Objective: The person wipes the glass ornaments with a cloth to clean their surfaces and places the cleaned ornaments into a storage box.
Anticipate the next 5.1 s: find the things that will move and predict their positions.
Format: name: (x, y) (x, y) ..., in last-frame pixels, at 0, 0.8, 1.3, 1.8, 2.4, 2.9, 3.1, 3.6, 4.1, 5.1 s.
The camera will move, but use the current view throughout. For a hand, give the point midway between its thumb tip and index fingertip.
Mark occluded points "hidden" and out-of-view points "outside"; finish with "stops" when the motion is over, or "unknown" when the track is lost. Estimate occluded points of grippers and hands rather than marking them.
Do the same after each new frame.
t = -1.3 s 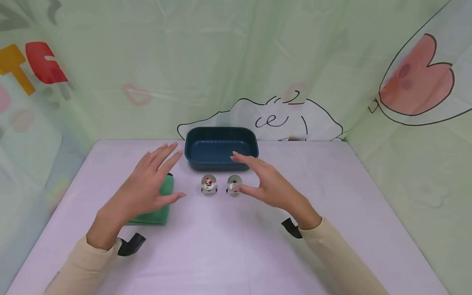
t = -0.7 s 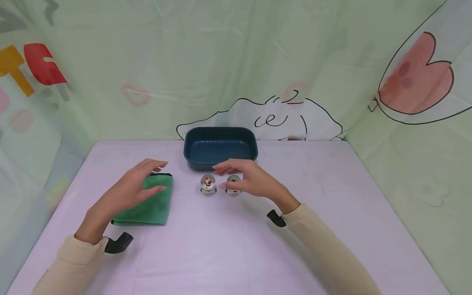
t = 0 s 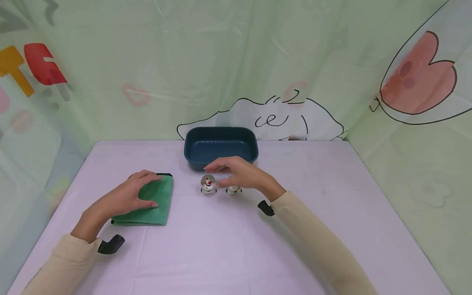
green cleaning cloth: (147, 200) (147, 200) (149, 201) (150, 203) (151, 200) (154, 191) (162, 186) (179, 176) (192, 169) (196, 168)
snow globe with red figure: (209, 185) (209, 185) (209, 185) (208, 186) (207, 183) (213, 171) (214, 167) (215, 164) (217, 162) (213, 156)
left hand: (172, 192) (172, 197) (172, 200) (170, 202) (168, 195) (169, 181) (175, 176) (189, 166) (202, 158) (212, 158)
right hand: (221, 179) (219, 183) (218, 185) (218, 188) (218, 185) (224, 174) (225, 170) (227, 168) (231, 165) (228, 158)

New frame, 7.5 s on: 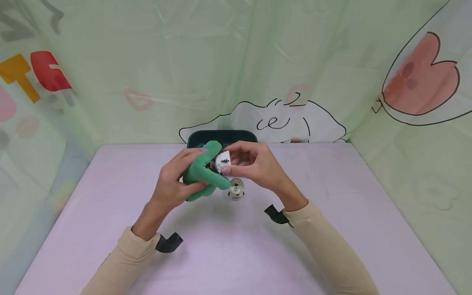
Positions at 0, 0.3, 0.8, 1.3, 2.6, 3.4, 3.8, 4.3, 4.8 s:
left hand: (219, 167) (222, 166) (216, 163) (213, 155) (215, 159) (212, 160) (211, 157) (212, 152) (213, 156)
right hand: (235, 164) (232, 162) (231, 164) (231, 159) stops

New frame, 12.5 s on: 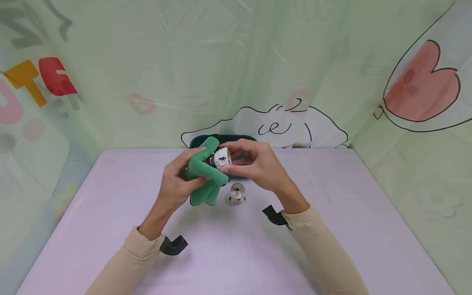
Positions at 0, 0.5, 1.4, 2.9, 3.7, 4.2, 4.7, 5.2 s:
left hand: (219, 163) (216, 162) (217, 157) (220, 164) (215, 159) stops

